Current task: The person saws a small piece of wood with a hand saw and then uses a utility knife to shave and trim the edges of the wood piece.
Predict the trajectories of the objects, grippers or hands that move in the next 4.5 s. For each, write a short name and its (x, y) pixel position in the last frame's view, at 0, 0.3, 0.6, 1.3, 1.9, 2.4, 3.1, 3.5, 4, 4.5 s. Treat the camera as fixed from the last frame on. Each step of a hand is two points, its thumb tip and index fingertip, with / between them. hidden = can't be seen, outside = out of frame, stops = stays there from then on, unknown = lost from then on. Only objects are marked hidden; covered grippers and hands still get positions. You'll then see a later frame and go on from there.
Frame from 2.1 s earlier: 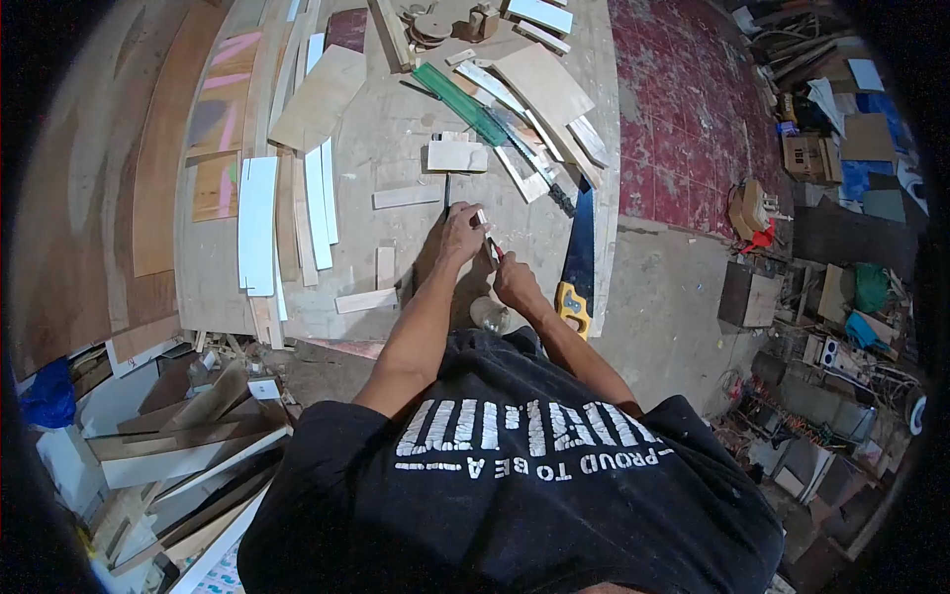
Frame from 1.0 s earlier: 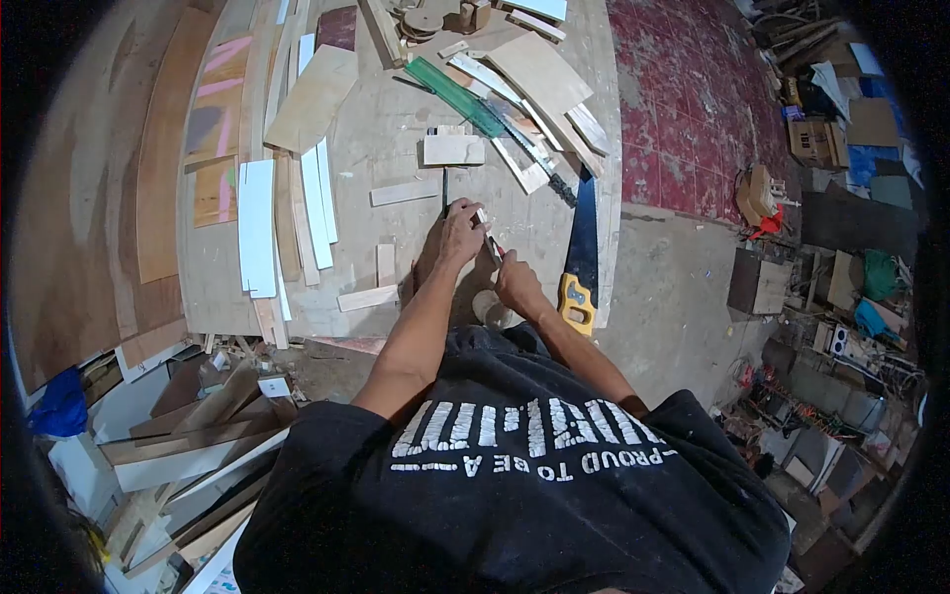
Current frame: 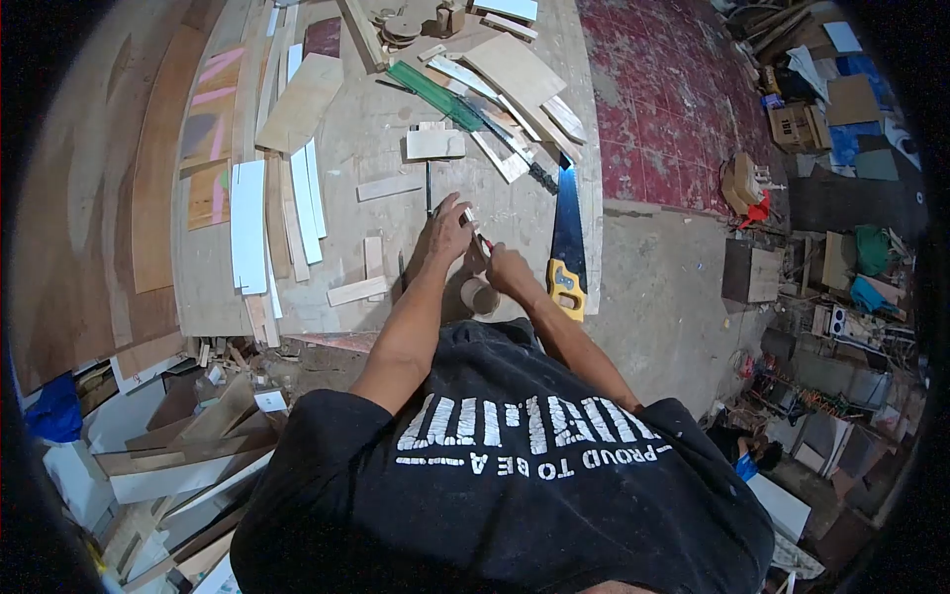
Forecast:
small notched wood piece: (475, 229) (483, 225) (513, 207) (477, 206) (465, 223) stops
red utility knife: (487, 245) (498, 236) (527, 218) (496, 223) (482, 237) (487, 241) (485, 242) (485, 243) (481, 234) (476, 232)
clear plastic cup: (478, 296) (478, 296) (482, 300) (375, 144) stops
left hand: (475, 223)/(467, 202) (472, 217)/(463, 194) (474, 306)/(490, 269) (386, 171)/(355, 153) (464, 205)/(452, 196) stops
right hand: (494, 263)/(500, 256) (499, 245)/(508, 244) (527, 228)/(534, 232) (499, 239)/(505, 235) (489, 256)/(490, 249) (493, 255)/(496, 249) (495, 263)/(495, 248) (492, 257)/(495, 251) (484, 253)/(490, 247) (477, 251)/(484, 240)

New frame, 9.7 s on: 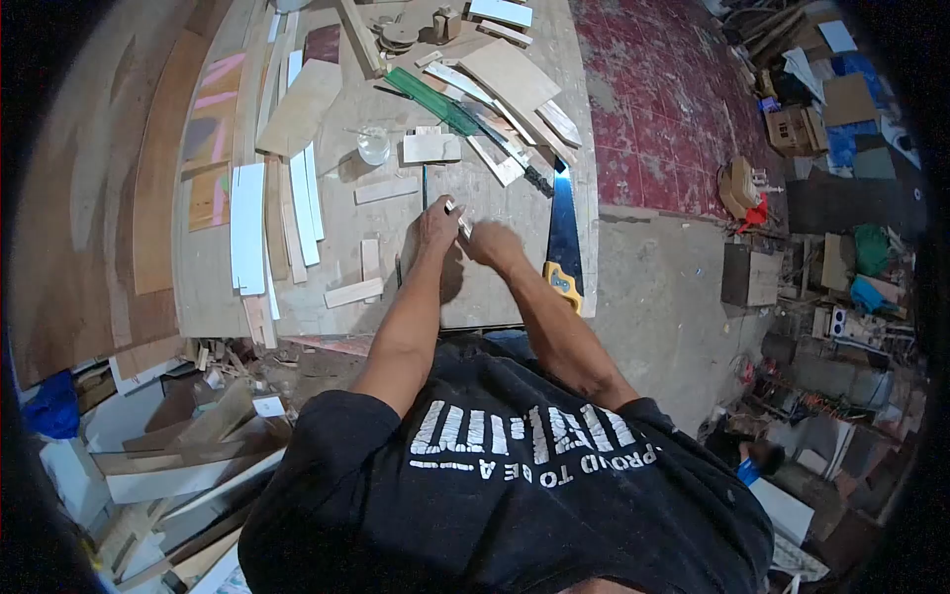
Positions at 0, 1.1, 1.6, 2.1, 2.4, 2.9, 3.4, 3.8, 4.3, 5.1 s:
small notched wood piece: (460, 221) (482, 234) (474, 245) (474, 244) (472, 241) (469, 240) (469, 243) (469, 244) (472, 248) (477, 250)
red utility knife: hidden (513, 234) (507, 251) (493, 265) (491, 266) (485, 260) (485, 260) (485, 260) (479, 257) (543, 247)
left hand: (463, 207)/(450, 198) (462, 229)/(452, 213) (470, 231)/(461, 217) (469, 231)/(461, 214) (469, 231)/(461, 214) (469, 232)/(460, 214) (469, 230)/(460, 213) (470, 232)/(462, 216) (469, 232)/(461, 216) (470, 230)/(457, 226)
right hand: (471, 239)/(479, 239) (509, 252)/(513, 243) (502, 261)/(504, 268) (493, 267)/(495, 276) (491, 267)/(496, 276) (485, 270)/(495, 274) (487, 269)/(497, 274) (487, 271)/(496, 274) (483, 270)/(490, 277) (534, 258)/(541, 268)

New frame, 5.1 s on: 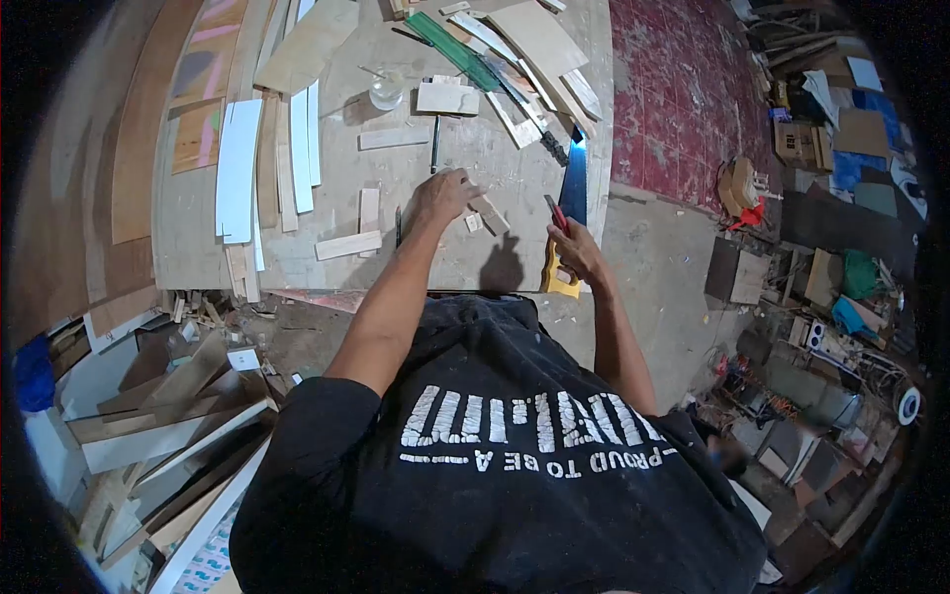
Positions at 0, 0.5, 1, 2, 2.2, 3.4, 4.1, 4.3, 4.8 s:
small notched wood piece: (485, 211) (475, 203) (503, 202) (528, 182) (529, 180) (525, 193) (522, 188) (525, 190) (517, 212)
red utility knife: (558, 217) (528, 239) (558, 219) (544, 212) (546, 211) (544, 227) (541, 223) (554, 214) (541, 211)
left hand: (481, 189)/(466, 184) (463, 203)/(448, 183) (509, 218)/(503, 206) (540, 204)/(540, 189) (540, 204)/(537, 198) (535, 217)/(530, 213) (531, 206)/(527, 209) (532, 210)/(531, 205) (549, 218)/(548, 193)
right hand: (547, 227)/(553, 238) (524, 246)/(521, 251) (552, 226)/(542, 230) (545, 232)/(552, 201) (545, 230)/(555, 199) (549, 248)/(555, 215) (543, 240)/(558, 208) (555, 234)/(555, 203) (555, 209)/(539, 231)

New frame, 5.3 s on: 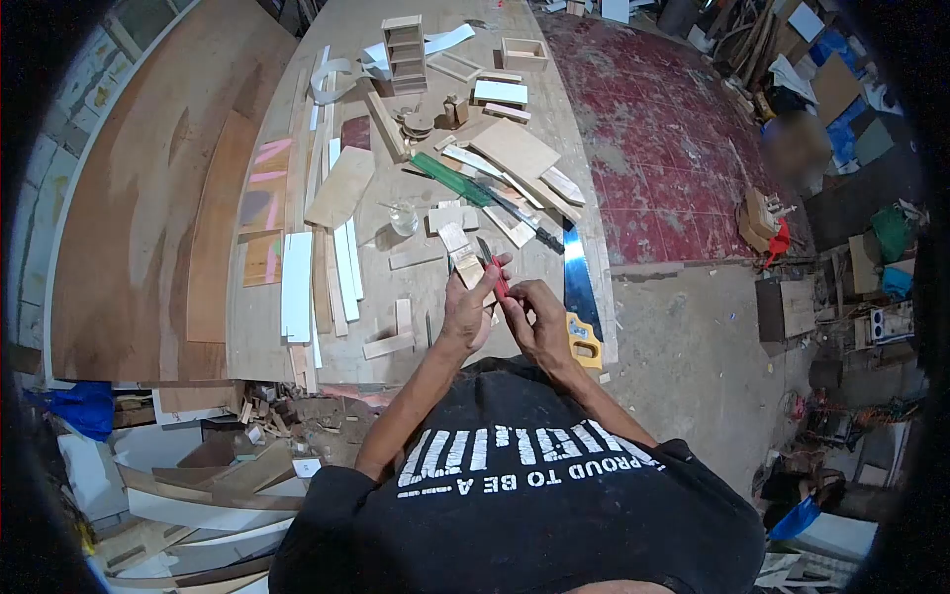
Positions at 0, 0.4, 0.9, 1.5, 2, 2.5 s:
small notched wood piece: (465, 261) (478, 271) (487, 275) (490, 267) (493, 270) (494, 277)
red utility knife: (497, 281) (505, 278) (511, 282) (516, 290) (517, 292) (519, 299)
left hand: (494, 267)/(491, 256) (501, 278)/(506, 270) (506, 283)/(514, 275) (504, 285)/(505, 273) (505, 288)/(507, 282) (507, 294)/(507, 289)
right hand: (507, 298)/(514, 296) (512, 303)/(513, 290) (515, 300)/(526, 306) (519, 300)/(516, 272) (520, 298)/(519, 276) (519, 308)/(521, 288)

